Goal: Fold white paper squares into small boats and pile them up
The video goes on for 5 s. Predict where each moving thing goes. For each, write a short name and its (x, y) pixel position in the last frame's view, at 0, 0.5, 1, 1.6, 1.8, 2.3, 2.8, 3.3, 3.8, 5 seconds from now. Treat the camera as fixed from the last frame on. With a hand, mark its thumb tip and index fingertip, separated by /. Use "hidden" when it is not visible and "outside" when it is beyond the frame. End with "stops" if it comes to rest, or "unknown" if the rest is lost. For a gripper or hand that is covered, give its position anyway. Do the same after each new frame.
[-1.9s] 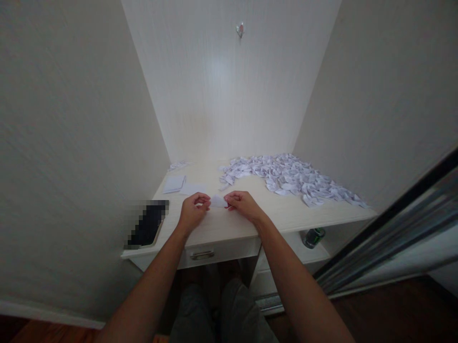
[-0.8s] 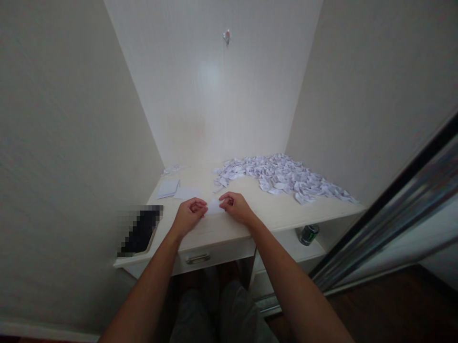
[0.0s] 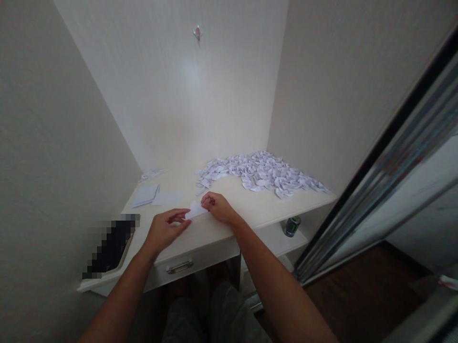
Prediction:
white folded paper square: (196, 210) (189, 205) (191, 203) (189, 204) (189, 203) (190, 204) (190, 205) (191, 210) (191, 208) (187, 211)
left hand: (191, 220)/(190, 211) (182, 211)/(182, 207) (185, 211)/(184, 208) (185, 211)/(184, 208) (185, 210)/(184, 208) (186, 208)/(184, 206) (187, 209)/(183, 203) (191, 212)/(185, 207) (187, 208)/(185, 207) (181, 209)/(181, 206)
right hand: (203, 204)/(202, 204) (198, 206)/(198, 201) (196, 208)/(196, 198) (195, 204)/(195, 204) (194, 203)/(195, 204) (194, 207)/(199, 202) (193, 207)/(197, 204) (191, 214)/(194, 215) (192, 209)/(193, 210) (197, 207)/(193, 204)

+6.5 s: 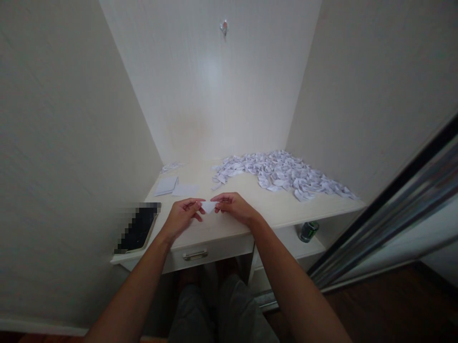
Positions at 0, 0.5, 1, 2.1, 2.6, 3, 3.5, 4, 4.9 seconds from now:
left hand: (203, 203)/(206, 202) (202, 203)/(204, 205) (205, 201)/(209, 210) (210, 207)/(210, 210) (209, 209)/(208, 209) (208, 209)/(210, 212) (208, 211)/(209, 208) (209, 209)/(205, 205) (211, 210)/(207, 204)

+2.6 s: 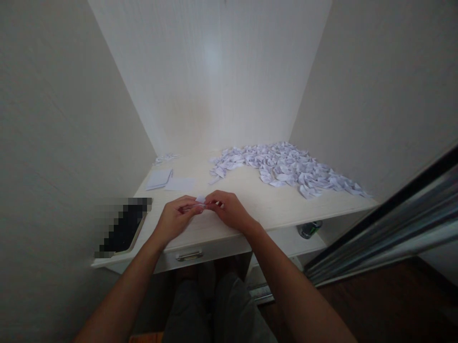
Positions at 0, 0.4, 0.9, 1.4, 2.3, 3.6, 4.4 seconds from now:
white folded paper square: (201, 202) (203, 204) (203, 203) (202, 206) (204, 205) (204, 215) (206, 225)
left hand: (204, 207)/(204, 206) (203, 207)/(205, 210) (203, 209)/(205, 206) (204, 207)/(200, 202) (206, 208)/(202, 200) (198, 223)/(182, 209) (218, 233)/(203, 217)
right hand: (206, 205)/(203, 206) (207, 207)/(204, 208) (208, 207)/(205, 207) (205, 207)/(208, 206) (207, 205)/(205, 202) (214, 209)/(212, 212) (221, 220)/(217, 224)

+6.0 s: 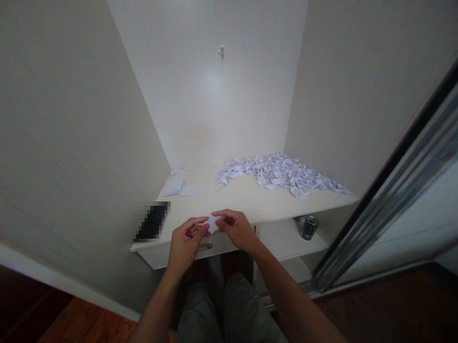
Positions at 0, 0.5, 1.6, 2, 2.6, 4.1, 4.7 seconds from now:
left hand: (210, 224)/(207, 219) (213, 228)/(211, 224) (214, 231)/(211, 223) (214, 228)/(211, 223) (213, 225)/(209, 223) (216, 230)/(215, 218) (219, 230)/(219, 223)
right hand: (215, 222)/(210, 216) (214, 224)/(211, 221) (216, 225)/(213, 224) (216, 224)/(214, 223) (215, 224)/(219, 223) (217, 227)/(216, 224) (219, 229)/(220, 228)

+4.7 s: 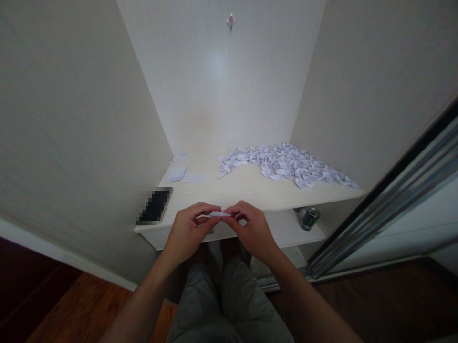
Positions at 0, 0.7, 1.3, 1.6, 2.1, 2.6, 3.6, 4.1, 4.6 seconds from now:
white folded paper square: (220, 214) (224, 216) (230, 232) (225, 237) (214, 238) (214, 234) (220, 221) (225, 219) (216, 222)
left hand: (222, 216)/(223, 210) (223, 216)/(222, 213) (224, 228)/(234, 223) (217, 230)/(230, 229) (206, 233)/(215, 232) (208, 233)/(211, 227) (220, 214)/(219, 220) (224, 213)/(225, 212) (208, 218)/(211, 214)
right hand: (222, 215)/(223, 215) (225, 218)/(226, 219) (234, 228)/(233, 226) (230, 232)/(229, 229) (219, 236)/(221, 232) (216, 230)/(219, 231) (222, 218)/(221, 222) (227, 212)/(229, 220) (221, 223)/(217, 216)

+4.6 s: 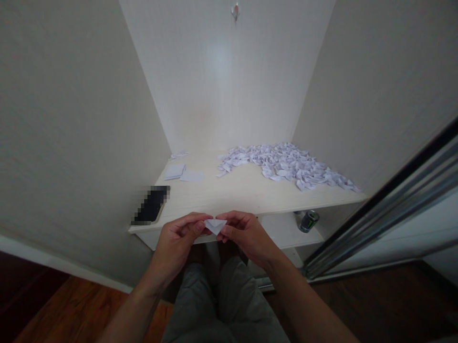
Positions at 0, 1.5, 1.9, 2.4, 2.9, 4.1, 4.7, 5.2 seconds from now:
white folded paper square: (215, 226) (218, 245) (217, 234) (219, 239) (217, 237) (212, 241) (217, 262) (217, 266)
left hand: (207, 222)/(210, 217) (218, 245)/(219, 234) (218, 231)/(218, 224) (218, 240)/(218, 230) (215, 238)/(213, 229) (218, 244)/(214, 234) (214, 268)/(217, 254) (216, 271)/(218, 268)
right hand: (220, 228)/(216, 219) (221, 245)/(221, 245) (219, 230)/(218, 233) (221, 234)/(217, 237) (221, 240)/(214, 234) (219, 250)/(214, 239) (223, 266)/(213, 255) (225, 267)/(222, 270)

